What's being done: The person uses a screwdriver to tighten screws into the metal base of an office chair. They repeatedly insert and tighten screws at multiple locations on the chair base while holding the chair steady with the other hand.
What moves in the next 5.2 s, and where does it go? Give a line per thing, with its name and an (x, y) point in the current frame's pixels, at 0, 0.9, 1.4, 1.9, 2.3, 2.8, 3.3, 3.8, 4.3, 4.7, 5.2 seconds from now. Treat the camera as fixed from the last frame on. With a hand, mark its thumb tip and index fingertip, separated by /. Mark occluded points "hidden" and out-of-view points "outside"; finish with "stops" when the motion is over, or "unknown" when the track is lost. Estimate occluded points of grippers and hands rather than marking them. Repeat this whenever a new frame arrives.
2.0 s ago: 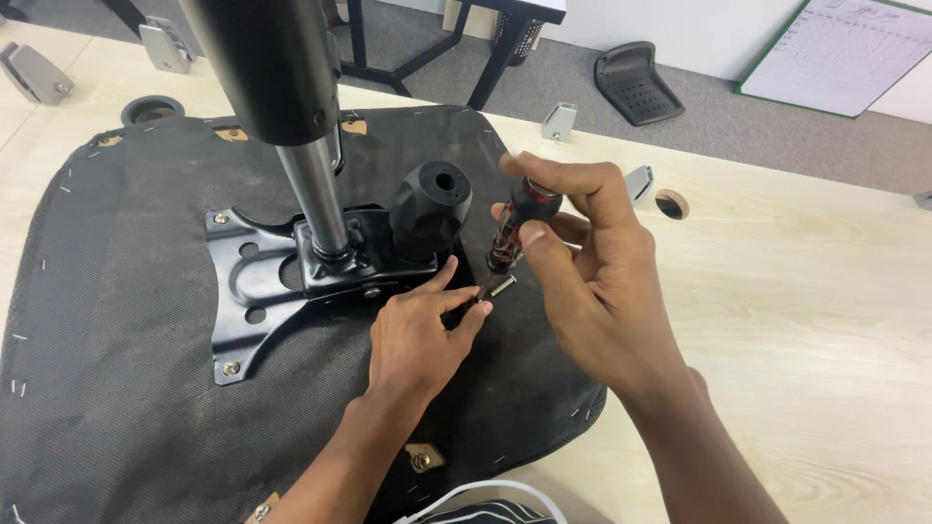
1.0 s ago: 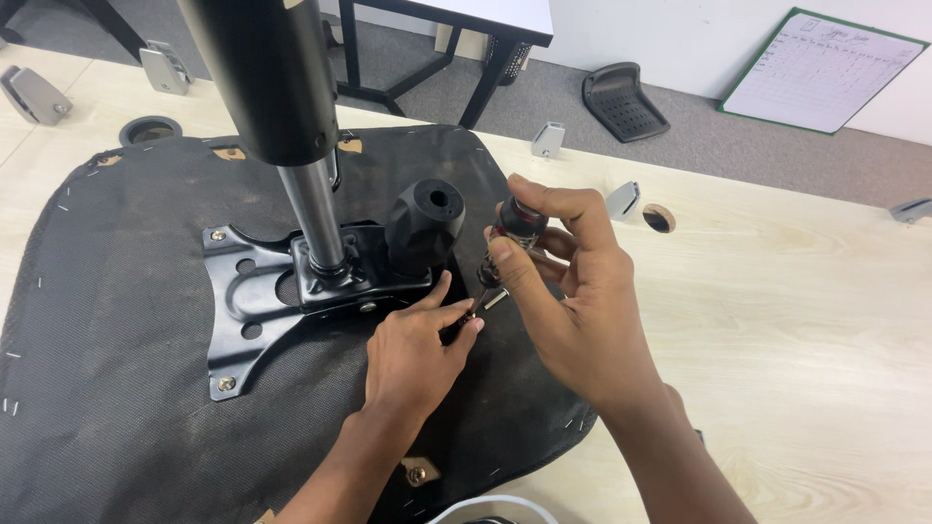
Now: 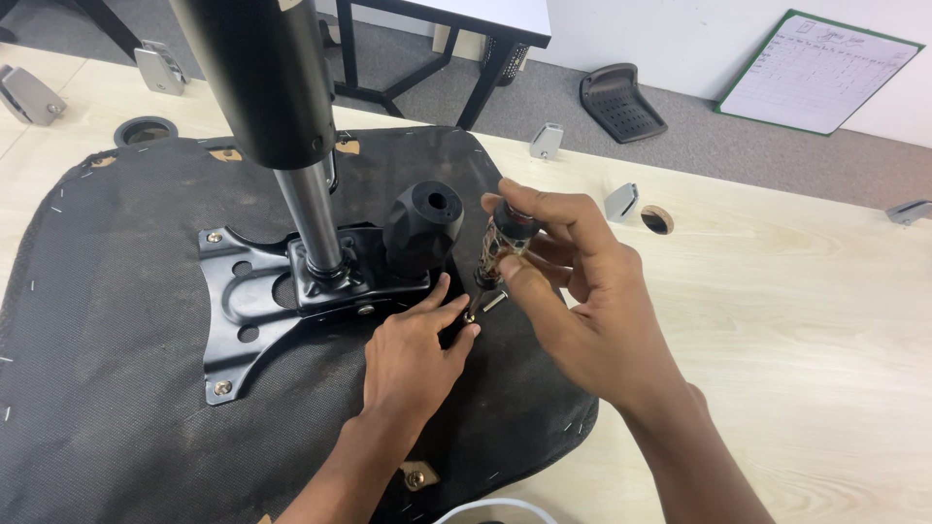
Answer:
red and black screwdriver: (501, 246) (517, 254) (514, 251) (519, 248) (520, 252) (500, 250) (497, 244) (510, 238) (507, 244) (523, 244) (510, 247)
right hand: (510, 258)/(508, 197) (520, 260)/(521, 196) (519, 254)/(524, 195) (536, 245)/(550, 206) (510, 251)/(555, 213) (502, 252)/(520, 208) (508, 250)/(522, 201) (527, 243)/(535, 193) (526, 248)/(526, 199) (541, 245)/(539, 186) (511, 247)/(533, 195)

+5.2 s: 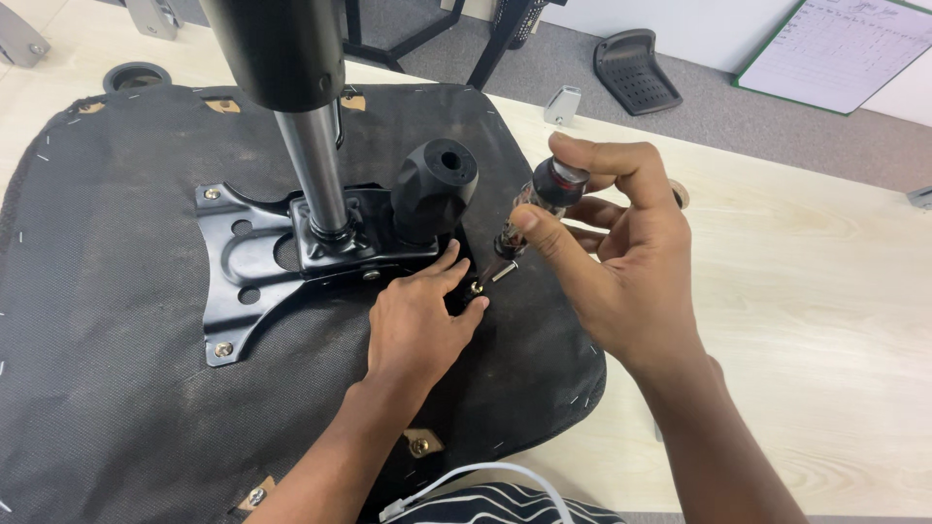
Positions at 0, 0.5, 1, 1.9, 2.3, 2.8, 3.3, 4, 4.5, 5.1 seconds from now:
left hand: (481, 303)/(465, 258) (480, 305)/(465, 263) (480, 304)/(465, 261) (479, 305)/(464, 263) (478, 306)/(468, 267) (479, 308)/(468, 270) (482, 305)/(469, 267) (480, 300)/(473, 290) stops
right hand: (534, 214)/(561, 158) (538, 192)/(575, 137) (535, 195)/(552, 146) (549, 201)/(547, 148) (519, 219)/(542, 162) (522, 208)/(532, 148) (531, 218)/(529, 149) (531, 212)/(546, 156) (526, 213)/(546, 152) (515, 224)/(534, 163)

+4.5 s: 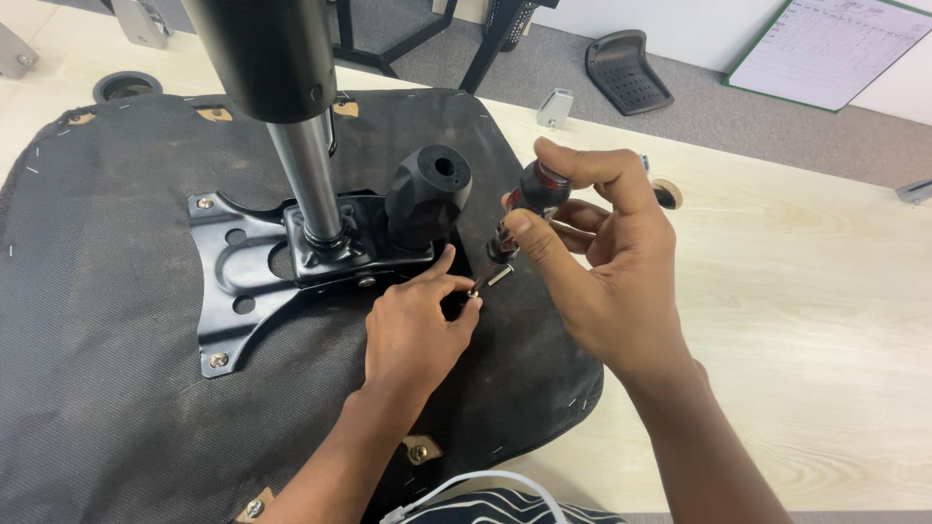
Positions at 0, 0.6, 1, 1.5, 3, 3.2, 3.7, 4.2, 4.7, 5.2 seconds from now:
red and black screwdriver: (521, 218) (515, 225) (502, 222) (504, 219) (519, 217) (510, 223) (512, 218) (505, 224) (513, 219) (515, 220)
right hand: (520, 219)/(539, 157) (510, 231)/(527, 169) (514, 227)/(515, 167) (515, 228)/(521, 168) (524, 225)/(528, 152) (507, 229)/(519, 163) (517, 229)/(530, 159) (517, 230)/(517, 164) (525, 227)/(534, 167) (519, 229)/(533, 168)

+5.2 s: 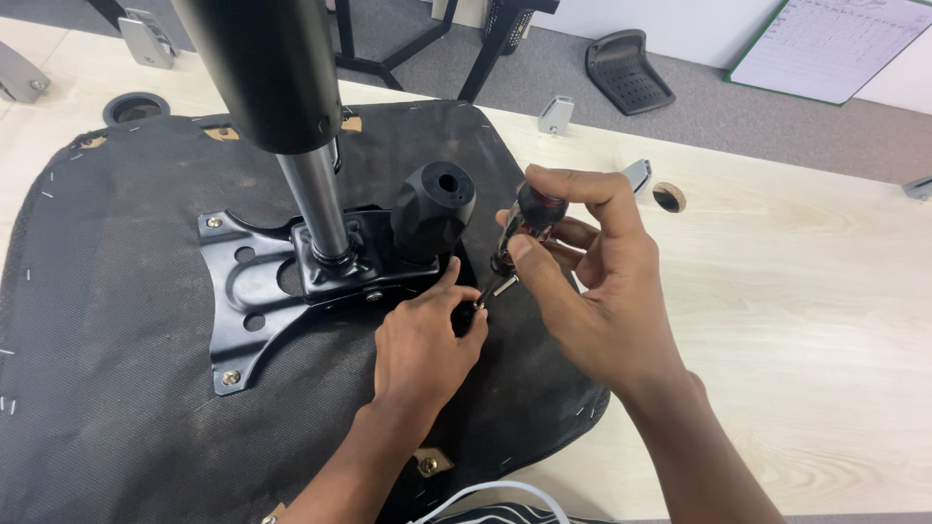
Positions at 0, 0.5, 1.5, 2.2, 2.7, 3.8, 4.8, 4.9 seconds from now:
right hand: (525, 244)/(536, 185) (536, 253)/(542, 191) (534, 235)/(538, 160) (513, 233)/(533, 177) (511, 236)/(534, 183) (550, 226)/(584, 180) (531, 222)/(562, 187) (534, 227)/(569, 187)

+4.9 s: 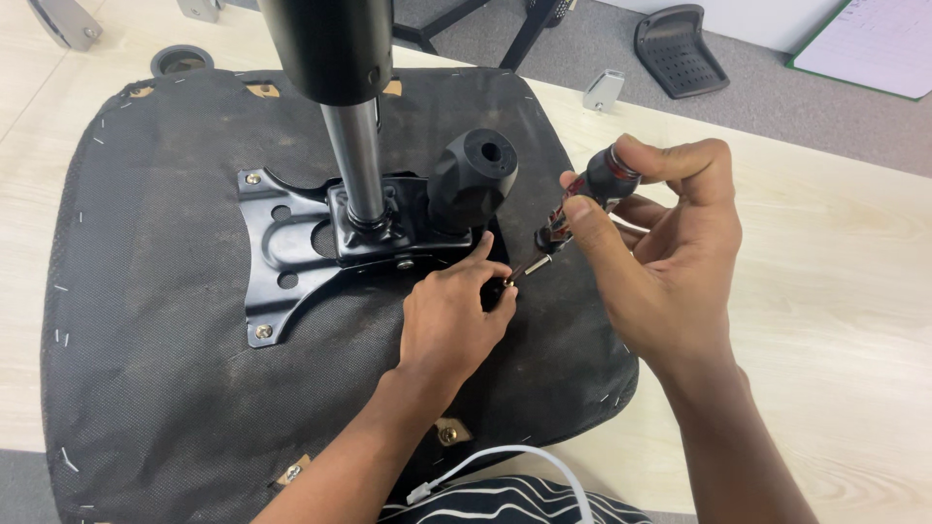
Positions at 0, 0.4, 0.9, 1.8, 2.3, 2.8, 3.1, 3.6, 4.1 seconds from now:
left hand: (512, 290)/(503, 279) (515, 294)/(502, 278) (514, 294)/(501, 273) (508, 298)/(499, 257) (507, 295)/(498, 255) (505, 296)/(496, 259) (506, 297)/(497, 258) (507, 297)/(500, 257) (508, 294)/(501, 278)
right hand: (579, 202)/(623, 160) (595, 206)/(622, 151) (608, 205)/(628, 155) (567, 203)/(592, 143) (571, 194)/(602, 137) (594, 195)/(612, 139) (568, 192)/(608, 133) (577, 191)/(619, 152) (579, 196)/(618, 148)

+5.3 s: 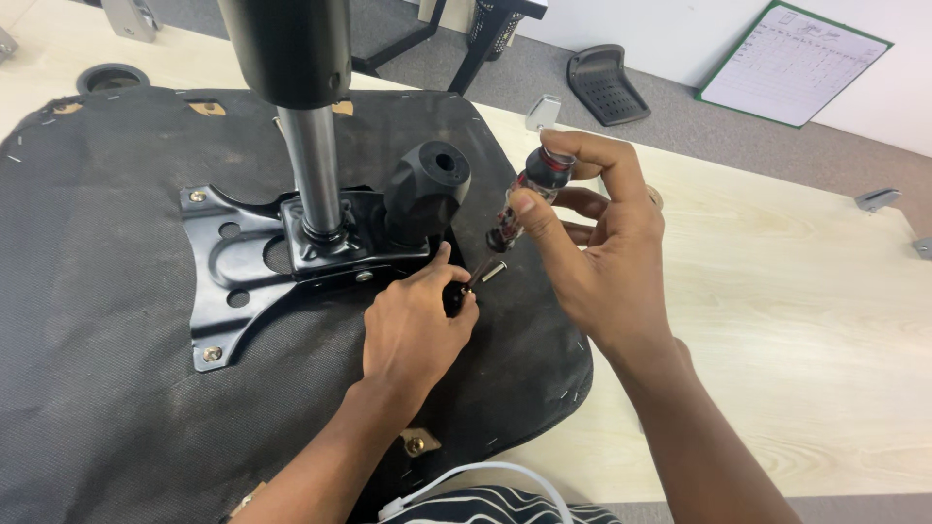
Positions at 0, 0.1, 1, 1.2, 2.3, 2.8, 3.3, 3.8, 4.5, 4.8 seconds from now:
right hand: (517, 197)/(547, 142) (516, 198)/(544, 147) (528, 209)/(532, 151) (522, 208)/(537, 156) (527, 213)/(532, 151) (520, 213)/(516, 150) (513, 209)/(522, 149) (534, 209)/(551, 161) (531, 202)/(544, 156) (510, 207)/(537, 177)

